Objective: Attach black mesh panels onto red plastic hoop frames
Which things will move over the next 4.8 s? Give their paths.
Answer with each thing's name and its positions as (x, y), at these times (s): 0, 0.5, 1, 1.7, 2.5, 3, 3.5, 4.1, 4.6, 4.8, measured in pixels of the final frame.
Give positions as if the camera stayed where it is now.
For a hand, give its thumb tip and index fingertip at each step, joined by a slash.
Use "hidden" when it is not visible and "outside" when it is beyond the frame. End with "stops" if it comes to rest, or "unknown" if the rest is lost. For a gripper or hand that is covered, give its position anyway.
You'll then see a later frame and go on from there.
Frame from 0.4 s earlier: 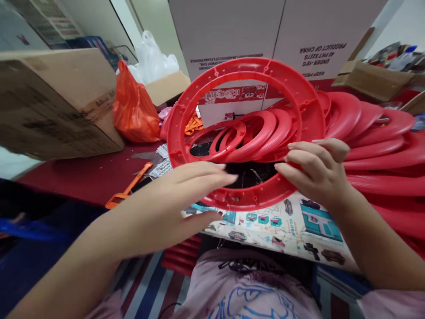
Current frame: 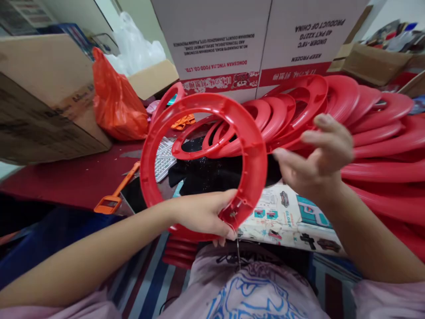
red plastic hoop frame half: (204, 167) (191, 121) (211, 124) (231, 144) (234, 145) (232, 145) (234, 145) (230, 145) (236, 143) (236, 143)
left hand: (237, 238)/(244, 212) (247, 176)/(246, 153) (241, 189)/(255, 168) (249, 205)/(270, 181) (259, 201)/(266, 200) (253, 197)/(261, 204) (253, 203)/(258, 206) (250, 199)/(254, 202) (249, 201)/(252, 204) (248, 199)/(251, 204)
right hand: (278, 160)/(275, 164) (255, 178)/(249, 182) (264, 182)/(262, 187) (263, 194)/(264, 202) (262, 194)/(267, 203) (270, 189)/(269, 193) (271, 187)/(276, 198) (273, 186)/(272, 191) (272, 186)/(275, 193) (272, 186)/(276, 195)

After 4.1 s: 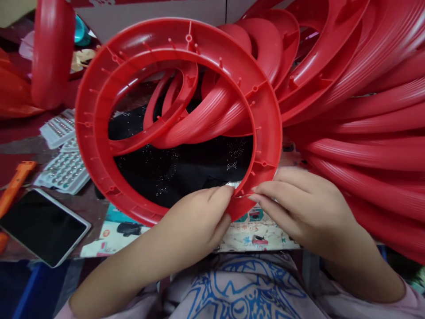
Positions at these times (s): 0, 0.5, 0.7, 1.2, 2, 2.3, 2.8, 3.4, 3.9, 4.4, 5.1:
red plastic hoop frame half: (179, 124) (190, 119) (189, 120) (189, 118) (182, 122) (188, 123) (182, 126) (184, 115) (184, 114) (182, 115) (187, 116)
left hand: (224, 209)/(230, 210) (222, 213)/(227, 215) (221, 211)/(226, 215) (222, 211)/(227, 213) (228, 208)/(227, 213) (226, 209)/(226, 212) (229, 217)/(244, 196) (224, 210)/(232, 207) (218, 206)/(235, 202) (230, 201)/(228, 202) (224, 204)/(225, 210)
right hand: (257, 195)/(255, 198) (256, 194)/(260, 200) (255, 194)/(262, 202) (258, 195)/(268, 210) (260, 199)/(260, 206) (261, 192)/(255, 190) (254, 193)/(255, 196) (258, 192)/(252, 193) (257, 185)/(255, 189) (255, 192)/(254, 195) (260, 182)/(263, 189)

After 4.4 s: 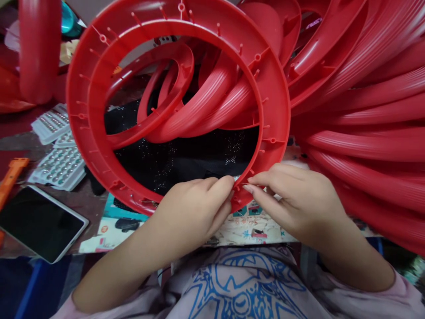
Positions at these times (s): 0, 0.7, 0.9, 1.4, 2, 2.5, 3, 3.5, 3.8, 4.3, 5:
red plastic hoop frame half: (178, 106) (183, 107) (183, 109) (181, 109) (170, 107) (185, 106) (189, 101) (189, 101) (188, 101) (191, 103) (189, 97)
left hand: (229, 195)/(227, 197) (223, 198)/(224, 204) (227, 202)/(241, 182) (223, 203)/(235, 189) (224, 193)/(233, 180) (217, 201)/(229, 193) (226, 190)/(233, 177) (215, 197)/(229, 180) (217, 194)/(228, 183) (220, 199)/(226, 193) (226, 192)/(230, 180)
right hand: (254, 185)/(253, 189) (260, 175)/(263, 183) (261, 173)/(269, 188) (255, 177)/(282, 200) (253, 182)/(259, 191) (258, 177)/(257, 176) (254, 187)/(251, 186) (255, 189)/(255, 190) (258, 187)/(261, 194) (255, 180)/(262, 190) (251, 183)/(255, 192)

